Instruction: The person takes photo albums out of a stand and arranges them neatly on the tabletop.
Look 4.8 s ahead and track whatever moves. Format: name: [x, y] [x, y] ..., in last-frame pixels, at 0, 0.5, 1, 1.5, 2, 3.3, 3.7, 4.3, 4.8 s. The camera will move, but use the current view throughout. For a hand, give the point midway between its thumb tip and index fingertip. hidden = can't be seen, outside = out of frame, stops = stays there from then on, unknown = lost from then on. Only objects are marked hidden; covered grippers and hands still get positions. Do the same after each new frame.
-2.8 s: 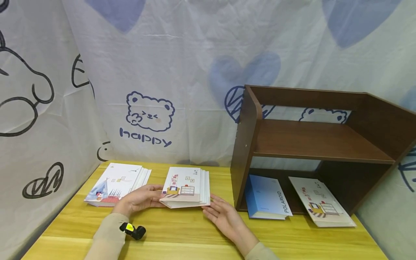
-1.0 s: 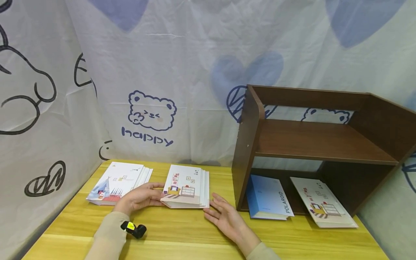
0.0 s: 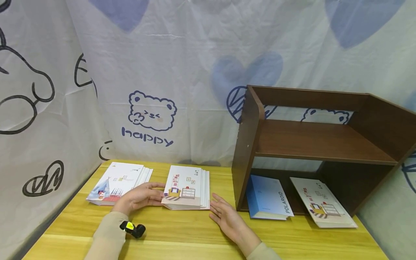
left hand: [166, 187] [165, 184] [162, 181] [159, 177] [158, 174] [164, 163] [168, 162] [176, 160] [184, 159]
right hand: [211, 194] [211, 195] [212, 195] [212, 195] [212, 194] [214, 189] [222, 185] [236, 179] [247, 178]

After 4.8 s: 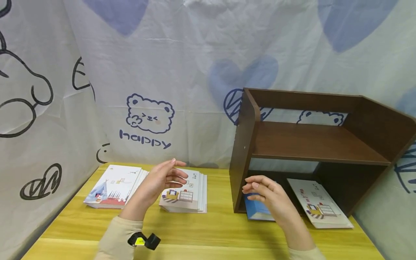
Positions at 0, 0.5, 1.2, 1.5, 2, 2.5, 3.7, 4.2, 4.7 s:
left hand: [182, 161] [192, 159] [203, 161] [210, 163] [226, 167] [235, 171] [265, 180] [274, 186] [280, 192]
right hand: [245, 179] [264, 181] [282, 184] [288, 185] [301, 185] [313, 183] [336, 183] [342, 186] [346, 190]

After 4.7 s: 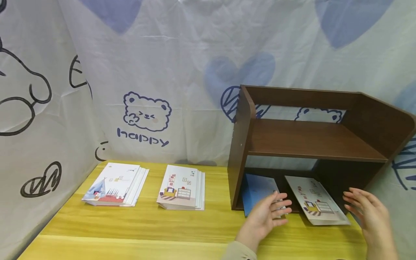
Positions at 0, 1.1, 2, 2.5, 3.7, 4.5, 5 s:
left hand: [277, 189] [288, 206] [290, 210] stops
right hand: [343, 187] [339, 191] [338, 200] [338, 204] [335, 208] [334, 211] [331, 211]

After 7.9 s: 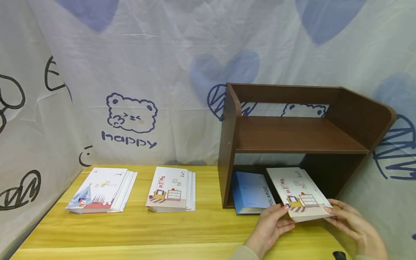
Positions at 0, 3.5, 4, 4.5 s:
white photo album with yellow armchair illustration: [298, 193] [285, 204] [281, 206] [277, 208]
left hand: [282, 201] [262, 217] [258, 220] [255, 223]

